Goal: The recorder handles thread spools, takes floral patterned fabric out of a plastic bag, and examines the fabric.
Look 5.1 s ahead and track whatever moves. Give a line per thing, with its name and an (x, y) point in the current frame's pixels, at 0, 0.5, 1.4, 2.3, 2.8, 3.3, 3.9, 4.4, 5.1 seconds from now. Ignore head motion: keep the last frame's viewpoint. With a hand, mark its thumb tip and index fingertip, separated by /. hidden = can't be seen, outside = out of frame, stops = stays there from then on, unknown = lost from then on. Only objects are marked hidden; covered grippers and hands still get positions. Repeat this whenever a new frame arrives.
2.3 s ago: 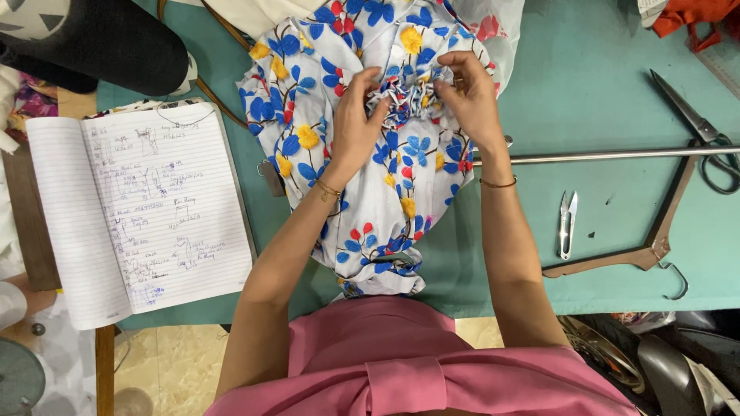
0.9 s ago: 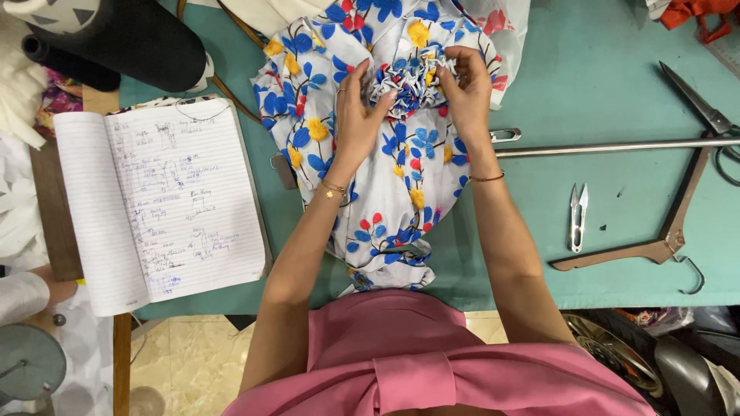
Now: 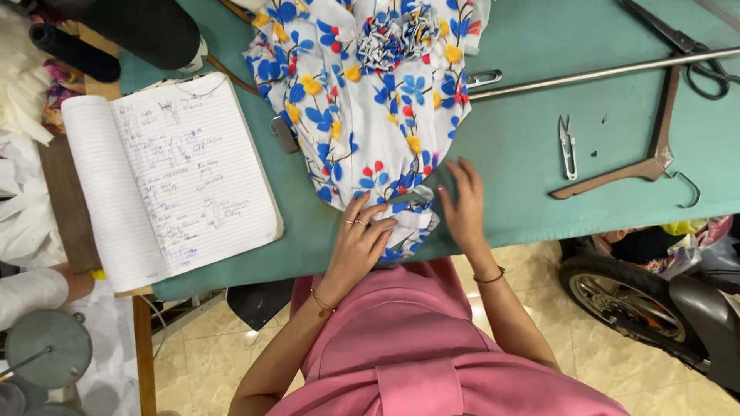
floral patterned garment: (364, 110) (396, 101) (391, 112) (391, 112) (391, 112) (391, 112) (391, 112) (391, 112) (380, 110)
blue and red fabric rosette: (379, 44) (379, 44) (444, 48) (400, 50) (399, 36) (411, 52) (387, 52) (371, 43) (377, 44)
blue and yellow fabric rosette: (416, 31) (416, 31) (416, 31) (416, 31) (416, 31) (416, 31) (416, 31) (420, 19) (427, 20)
left hand: (388, 233)/(392, 223) (386, 243)/(381, 221) (370, 222)/(366, 204) (378, 53)/(368, 57) (372, 55)/(375, 51) (407, 75)/(403, 52) (374, 68)/(383, 51) (365, 57)/(347, 23) (383, 235)/(379, 215)
right hand: (439, 188)/(448, 164) (424, 199)/(430, 174) (430, 85)/(432, 66) (399, 71)/(399, 60) (417, 59)/(397, 88) (420, 71)/(426, 42) (442, 88)/(435, 72) (428, 31)/(434, 8) (440, 163)/(447, 136)

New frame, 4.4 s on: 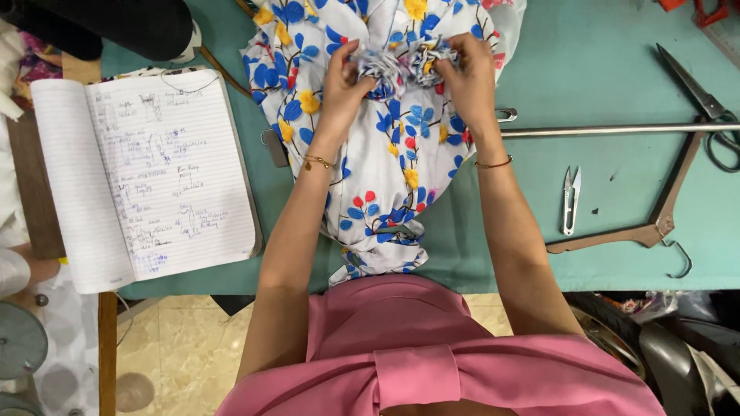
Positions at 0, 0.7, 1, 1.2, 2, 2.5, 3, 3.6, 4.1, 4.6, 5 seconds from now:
floral patterned garment: (376, 136) (380, 145) (387, 157) (401, 174) (412, 105) stops
blue and red fabric rosette: (379, 73) (382, 90) stops
white thread spool with brown core: (13, 273) (13, 273) (13, 273) (13, 273) (13, 273) (13, 273) outside (125, 253) (290, 212) (286, 282) (245, 291)
left hand: (373, 80)/(360, 44) (367, 262)/(365, 241) (361, 267)/(352, 241) (351, 273)/(340, 245) (344, 284)/(324, 248) (327, 321)/(318, 299) (222, 362)/(206, 343) (170, 302)/(2, 307) (301, 239)/(265, 194) (295, 316)/(259, 244) (243, 339)/(224, 268)
right hand: (439, 64)/(449, 44) (434, 198)/(444, 173) (397, 240)/(403, 222) (358, 279)/(356, 260) (377, 251)/(373, 241) (221, 279)/(204, 271) outside (123, 266)/(99, 228) (303, 213)/(309, 207) (327, 208)/(319, 206) (353, 121)/(356, 114)

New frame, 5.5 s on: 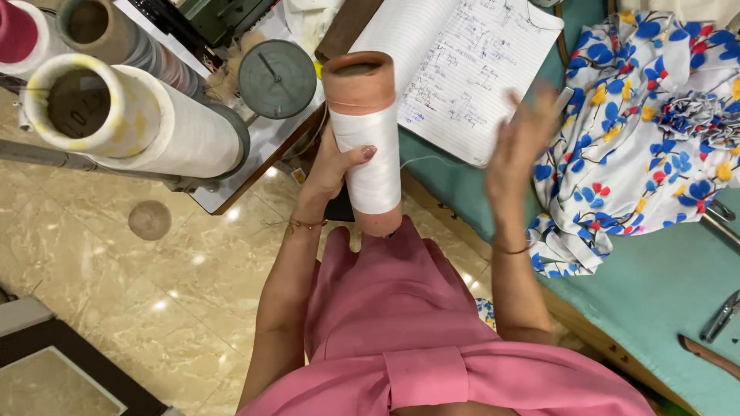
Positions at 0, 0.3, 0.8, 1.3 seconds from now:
white thread spool with brown core: (368, 144) (342, 131) (195, 45) (185, 24)
left hand: (369, 148)/(357, 101) (358, 140)/(333, 92) (248, 36)/(111, 16) (245, 30)/(130, 19)
right hand: (509, 121)/(521, 95) (412, 185)/(399, 191) (384, 164)/(374, 175) (364, 126)/(353, 134)

